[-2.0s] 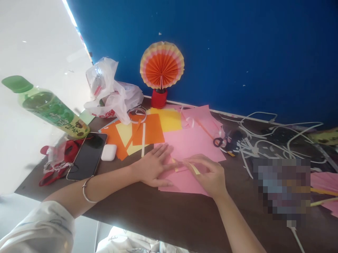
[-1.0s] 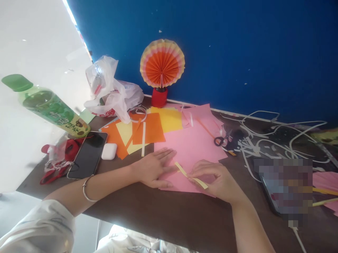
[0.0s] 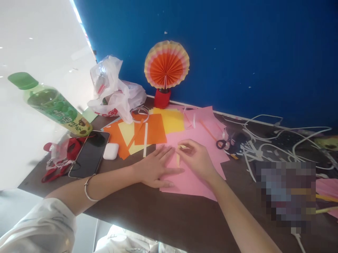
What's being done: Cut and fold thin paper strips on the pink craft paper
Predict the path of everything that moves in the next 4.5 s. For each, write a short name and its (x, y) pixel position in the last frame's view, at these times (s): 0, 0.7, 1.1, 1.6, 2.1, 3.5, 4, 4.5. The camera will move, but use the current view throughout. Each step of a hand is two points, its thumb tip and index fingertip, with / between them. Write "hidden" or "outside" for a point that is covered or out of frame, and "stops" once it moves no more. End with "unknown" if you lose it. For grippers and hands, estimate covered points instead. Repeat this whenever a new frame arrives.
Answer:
yellow paper strip: (178, 155) (175, 154) (183, 153) (188, 162) (192, 168) (174, 149) (172, 150) (174, 148)
right hand: (176, 148)/(177, 147) (173, 146)/(173, 147) (180, 155)/(180, 152) (188, 159)/(189, 158) (191, 168)/(191, 167) (172, 142)/(173, 138) (170, 141)/(170, 137) (173, 143)/(174, 137)

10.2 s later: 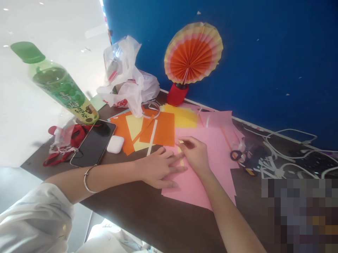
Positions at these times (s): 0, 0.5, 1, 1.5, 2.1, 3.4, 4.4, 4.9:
yellow paper strip: (181, 155) (181, 156) (182, 158) (182, 159) (182, 159) (183, 162) stops
left hand: (178, 187)/(187, 168) (176, 191)/(189, 172) (178, 184)/(185, 163) (178, 185)/(185, 163) (178, 184)/(185, 164) (178, 180)/(183, 158) stops

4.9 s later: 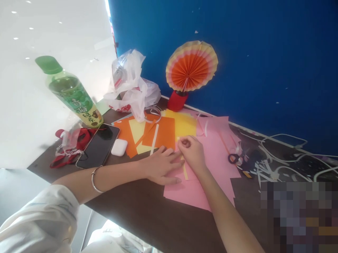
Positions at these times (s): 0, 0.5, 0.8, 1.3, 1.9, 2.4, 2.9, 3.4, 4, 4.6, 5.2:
yellow paper strip: (183, 164) (182, 162) (181, 152) (190, 153) (229, 143) (211, 146) (217, 149) stops
pink paper sheet: (208, 157) (208, 160) (208, 174) (195, 201) (201, 150) (190, 165) (207, 172) stops
white-backed yellow paper strip: (155, 139) (155, 139) (155, 139) (155, 139) (155, 139) (155, 144) (184, 162) (207, 171) (212, 169) (201, 165) (192, 161)
left hand: (179, 182)/(184, 162) (179, 180)/(181, 163) (178, 167)/(179, 165) (175, 149)/(166, 155) (147, 128)/(150, 125) (156, 140)/(149, 136) (177, 156)/(174, 156) (181, 163)/(178, 163) (181, 163)/(178, 165) (180, 167)/(183, 169) (180, 172)/(184, 172)
right hand: (180, 141)/(182, 143) (179, 137)/(181, 135) (182, 141)/(190, 143) (211, 153)/(210, 158) (237, 164)/(231, 159) (230, 167)/(224, 155) (206, 168)/(206, 158) (217, 165)/(214, 163) (218, 164)/(216, 163) (194, 174)/(188, 170) (191, 173)/(186, 173)

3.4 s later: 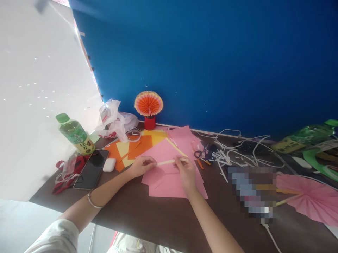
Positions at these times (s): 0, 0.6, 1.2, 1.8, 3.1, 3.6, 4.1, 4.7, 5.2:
white-backed yellow paper strip: (169, 162) (171, 159) (162, 157) (158, 157) (158, 155) (166, 156) (155, 157) (159, 167) (158, 167)
left hand: (156, 163)/(156, 165) (155, 163)/(155, 166) (155, 165)/(158, 167) (156, 169)/(160, 170) (156, 164)/(157, 167) (154, 169)/(158, 170) (155, 170)/(159, 170) (157, 170)/(159, 171) (157, 171)/(160, 173)
right hand: (176, 157)/(177, 158) (177, 157)/(178, 157) (163, 167)/(159, 165) (162, 168)/(159, 168) (160, 171)/(155, 170) (161, 170)/(156, 167) (161, 169)/(158, 169) stops

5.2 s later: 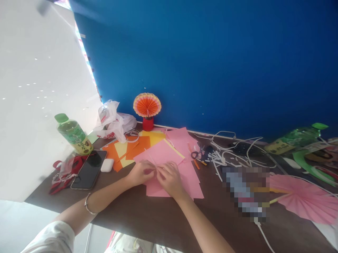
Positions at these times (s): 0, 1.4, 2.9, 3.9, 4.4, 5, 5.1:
pink paper sheet: (158, 157) (158, 157) (158, 157) (158, 157) (158, 157) (154, 162) (154, 163)
white-backed yellow paper strip: (156, 167) (152, 157) (159, 165) (151, 181) (195, 162) (199, 173) (199, 173)
left hand: (154, 171)/(157, 173) (155, 170)/(158, 172) (142, 167)/(143, 170) (144, 173)/(146, 173) (162, 164)/(167, 164) unknown
right hand: (160, 170)/(155, 171) (159, 170)/(154, 169) (188, 158)/(185, 158) (155, 176)/(152, 178) (203, 157)/(201, 156) (206, 156)/(206, 158) (206, 156)/(206, 158)

